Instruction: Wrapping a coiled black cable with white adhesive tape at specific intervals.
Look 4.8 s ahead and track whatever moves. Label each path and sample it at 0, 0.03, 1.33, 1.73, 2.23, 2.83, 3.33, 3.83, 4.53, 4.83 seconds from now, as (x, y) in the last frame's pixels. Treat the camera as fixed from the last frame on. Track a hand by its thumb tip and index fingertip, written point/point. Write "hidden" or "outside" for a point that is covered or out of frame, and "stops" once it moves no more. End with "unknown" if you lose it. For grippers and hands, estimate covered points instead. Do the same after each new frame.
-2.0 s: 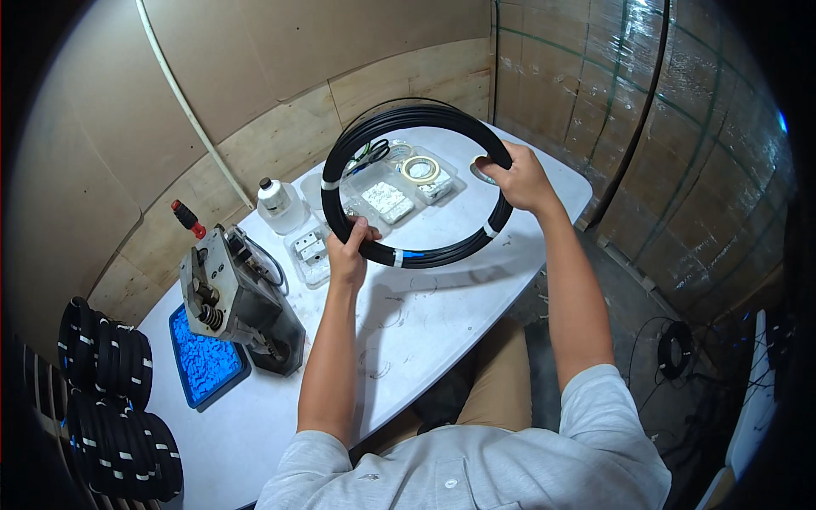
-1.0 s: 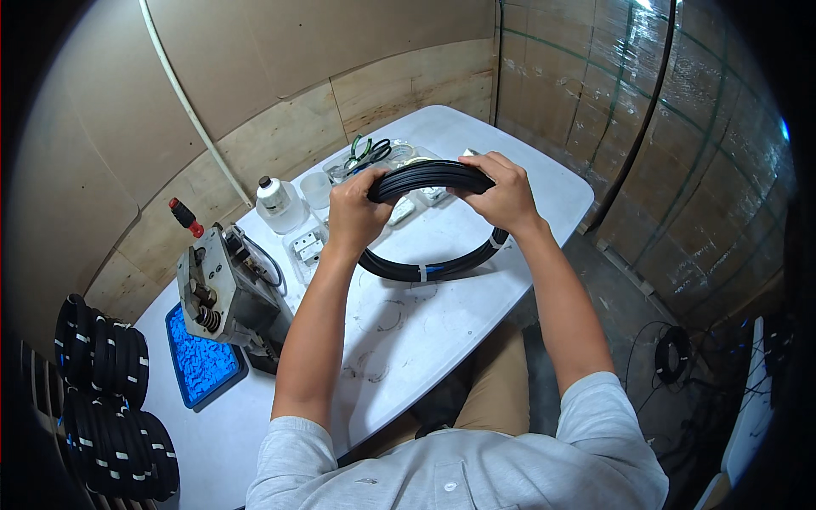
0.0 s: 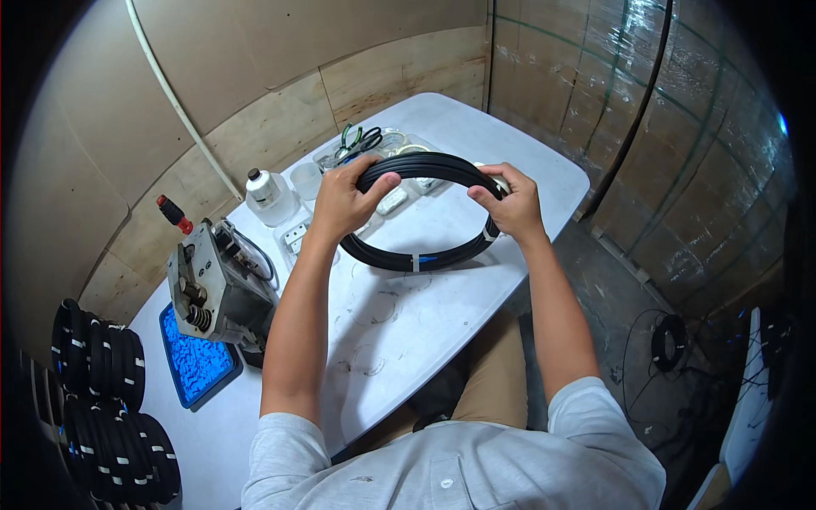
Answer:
roll of white adhesive tape: (497, 182) (498, 184) hidden hidden hidden (430, 130) (409, 137) (414, 134) (428, 124) (468, 115)
left hand: (398, 181)/(382, 170) (398, 180)/(382, 169) (416, 174)/(406, 157) (421, 176)/(412, 164) (412, 190)/(401, 173) (405, 154)/(393, 138) (402, 154)/(390, 146) (399, 156)/(390, 154) (395, 155)/(389, 150) (416, 182)/(398, 169)
right hand: (462, 193)/(477, 178) (462, 194)/(477, 177) (445, 182)/(436, 159) (447, 185)/(443, 162) (448, 182)/(430, 160) (450, 147)/(417, 108) (425, 155)/(389, 113) (426, 143)/(418, 129) (459, 134)/(441, 126) (471, 108)/(467, 97)

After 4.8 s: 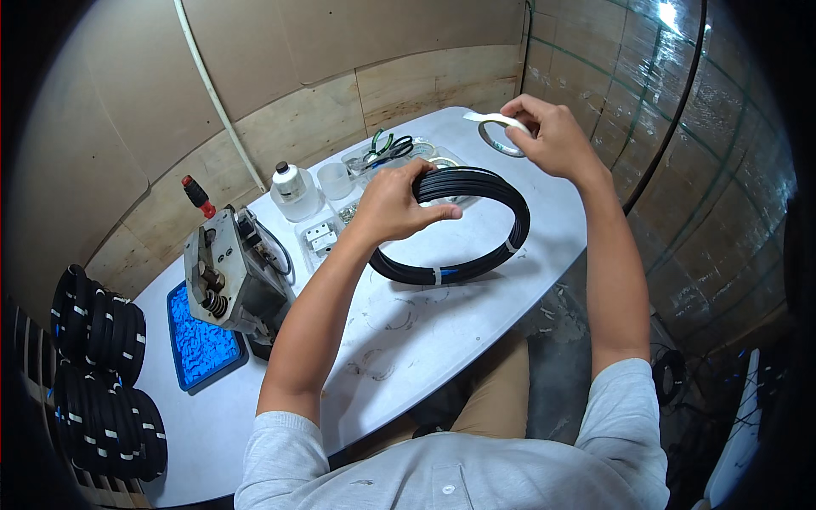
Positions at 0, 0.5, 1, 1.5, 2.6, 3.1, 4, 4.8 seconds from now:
roll of white adhesive tape: (505, 135) (495, 158) (473, 169) (471, 188) (458, 237) (454, 243) (456, 239) (452, 232)
left hand: (448, 194)/(431, 179) (440, 194)/(434, 174) (438, 193)/(441, 147) (435, 194)/(450, 163) (445, 191)/(453, 161) (438, 192)/(450, 163) (438, 192)/(442, 149) (439, 195)/(449, 163)
right hand: (510, 128)/(506, 117) (494, 129)/(496, 126) (476, 135)/(482, 133) (461, 165)/(462, 157) (454, 191)/(450, 202) (452, 204)/(449, 215) (451, 187)/(442, 199) (451, 197)/(448, 208)

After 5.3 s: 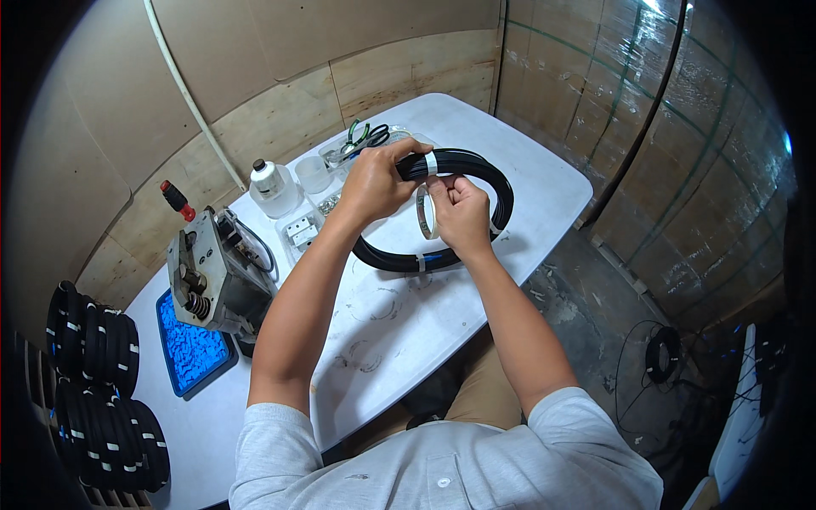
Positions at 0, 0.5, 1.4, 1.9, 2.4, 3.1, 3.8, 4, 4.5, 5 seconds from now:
roll of white adhesive tape: (427, 212) (417, 206) (427, 196) (423, 196) (428, 206) (437, 180) (447, 183) (439, 149) (434, 121) (449, 202)
left hand: (422, 180)/(423, 150) (436, 182)/(424, 155) (433, 179)/(425, 150) (422, 178)/(416, 151) (429, 187)/(426, 159) (433, 189)/(419, 159) (436, 190)/(418, 161) (435, 189)/(418, 161) (431, 181)/(412, 154) (422, 182)/(414, 154)
right hand: (428, 182)/(428, 191) (444, 196)/(451, 185) (454, 170)/(451, 153) (460, 173)/(459, 156) (432, 138)/(427, 167) (428, 148)/(422, 146) (435, 161)/(429, 151) (429, 131)/(430, 123) (447, 154)/(446, 135) (453, 253)/(474, 234)

